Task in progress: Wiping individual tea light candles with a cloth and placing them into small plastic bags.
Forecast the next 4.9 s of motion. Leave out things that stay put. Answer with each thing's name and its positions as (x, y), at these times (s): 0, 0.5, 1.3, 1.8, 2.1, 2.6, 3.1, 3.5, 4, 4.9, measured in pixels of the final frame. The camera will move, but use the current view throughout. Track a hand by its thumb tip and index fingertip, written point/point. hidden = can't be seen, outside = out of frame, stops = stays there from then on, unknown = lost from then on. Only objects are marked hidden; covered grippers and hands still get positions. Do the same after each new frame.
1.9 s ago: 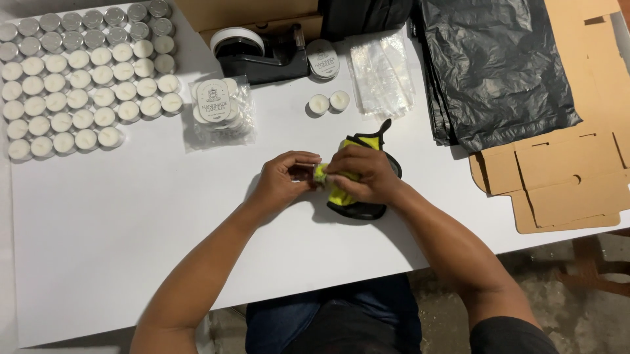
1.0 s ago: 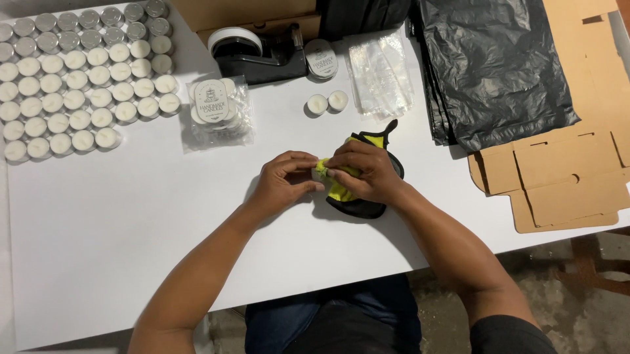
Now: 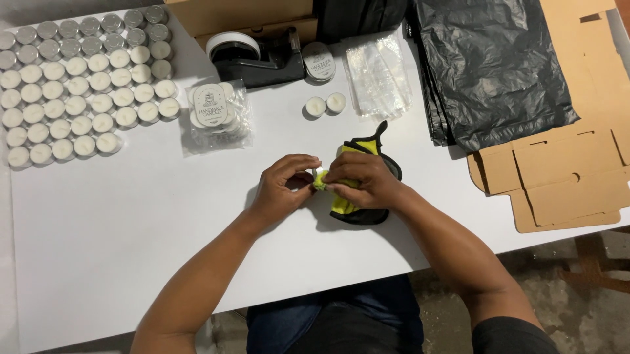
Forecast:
right hand: (326, 183)/(321, 180) (324, 178)/(321, 175) (327, 175)/(322, 173) (329, 164)/(324, 159) (327, 169)/(324, 165) (330, 161)/(325, 158) (326, 181)/(328, 181) (328, 166)/(327, 166) stops

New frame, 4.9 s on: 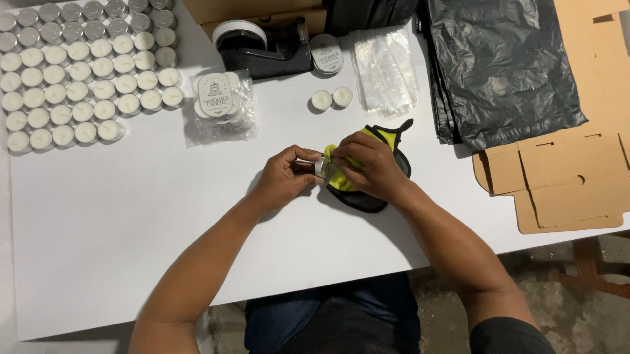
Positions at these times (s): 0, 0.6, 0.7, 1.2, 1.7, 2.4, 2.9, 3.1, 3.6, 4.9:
right hand: (334, 162)/(332, 162) (332, 168)/(329, 167) (329, 176)/(329, 174) (332, 169)/(326, 164) (337, 163)/(329, 160) (332, 176)/(326, 176) (339, 158)/(332, 156) (331, 173)/(325, 172) (333, 180)/(326, 179) (335, 166)/(331, 164)

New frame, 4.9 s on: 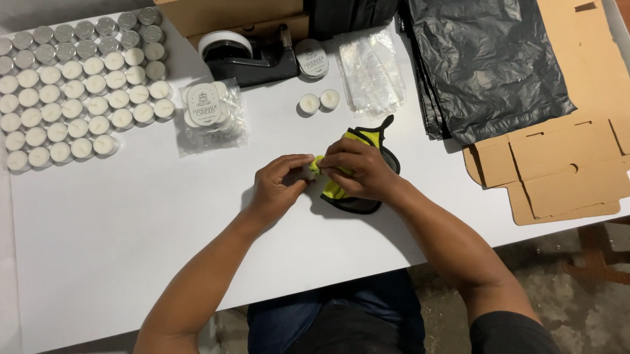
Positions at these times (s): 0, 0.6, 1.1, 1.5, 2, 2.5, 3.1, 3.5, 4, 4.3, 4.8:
yellow cloth with black trim: (356, 170) (357, 172) (355, 174) (355, 171) (355, 171) (356, 174) (356, 175) (355, 167) (359, 170) (360, 171) (372, 162)
white tea light candle: (311, 170) (311, 169) (309, 170) (310, 167) (311, 167) (311, 171) (310, 172) (310, 170) (307, 170) (309, 170) (291, 139)
left hand: (307, 179)/(312, 160) (313, 183)/(312, 157) (316, 180)/(310, 161) (310, 179)/(311, 158) (315, 179)/(312, 158) (314, 180)/(310, 162) (314, 179)/(306, 157) (316, 182)/(309, 158) (318, 183)/(307, 164) (319, 184)/(307, 165) (297, 146)/(289, 123)
right hand: (324, 168)/(319, 166) (326, 170)/(320, 170) (324, 170)/(319, 169) (322, 169)/(317, 168) (324, 166)/(318, 165) (323, 176)/(318, 175) (324, 174)/(316, 172) (325, 161)/(319, 160) (325, 170)/(322, 168) (327, 171)/(323, 169) (340, 148)/(335, 145)

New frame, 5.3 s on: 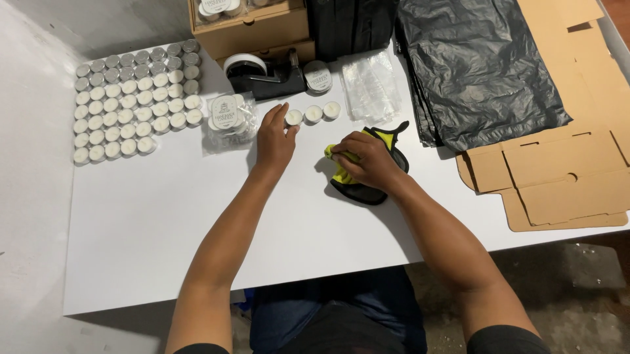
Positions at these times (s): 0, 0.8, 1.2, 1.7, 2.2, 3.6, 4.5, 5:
yellow cloth with black trim: (367, 165) (365, 165) (367, 166) (351, 171) (339, 173) (343, 173) (343, 175) (341, 168)
white tea light candle: (146, 145) (149, 145) (197, 161) (292, 168) (291, 164) (296, 167) stops
left hand: (294, 126)/(285, 105) (166, 155)/(157, 149) (201, 171)/(201, 168) (303, 181)/(305, 158) (305, 174)/(303, 153) (304, 178)/(306, 159) stops
right hand: (338, 154)/(332, 150) (337, 153)/(331, 149) (342, 166)/(333, 153) (324, 173)/(315, 164) (315, 171)/(312, 167) (318, 168)/(313, 165) (316, 172)/(311, 171) (314, 160)/(306, 158)

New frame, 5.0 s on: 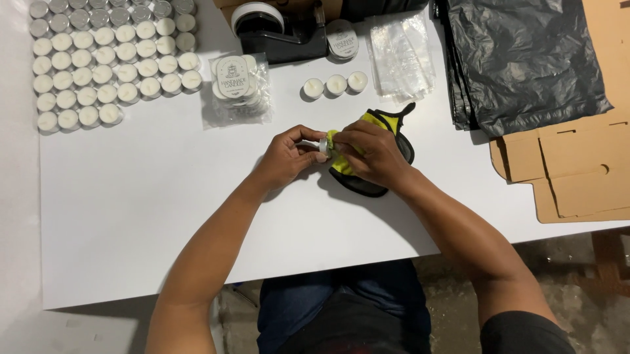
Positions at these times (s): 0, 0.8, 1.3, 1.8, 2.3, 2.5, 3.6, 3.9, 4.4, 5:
right hand: (339, 142)/(331, 139) (338, 158)/(331, 157) (341, 144)/(335, 141) (337, 162)/(332, 159) (340, 146)/(335, 143) (340, 156)/(335, 154) (342, 154)/(336, 151) (342, 152)/(337, 146) (339, 167)/(334, 165) (336, 168)/(335, 167)

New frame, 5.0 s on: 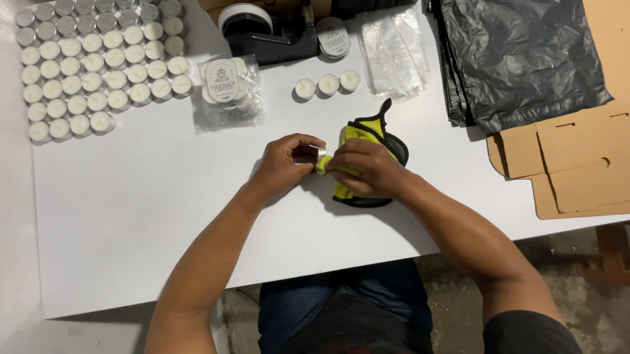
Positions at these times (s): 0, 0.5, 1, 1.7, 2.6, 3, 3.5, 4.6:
right hand: (330, 170)/(328, 168) (336, 149)/(333, 146) (330, 170)/(330, 167) (333, 155)/(331, 152) (334, 151)/(332, 148) (335, 148)/(334, 144) (329, 166)/(329, 163) (335, 151)/(333, 147)

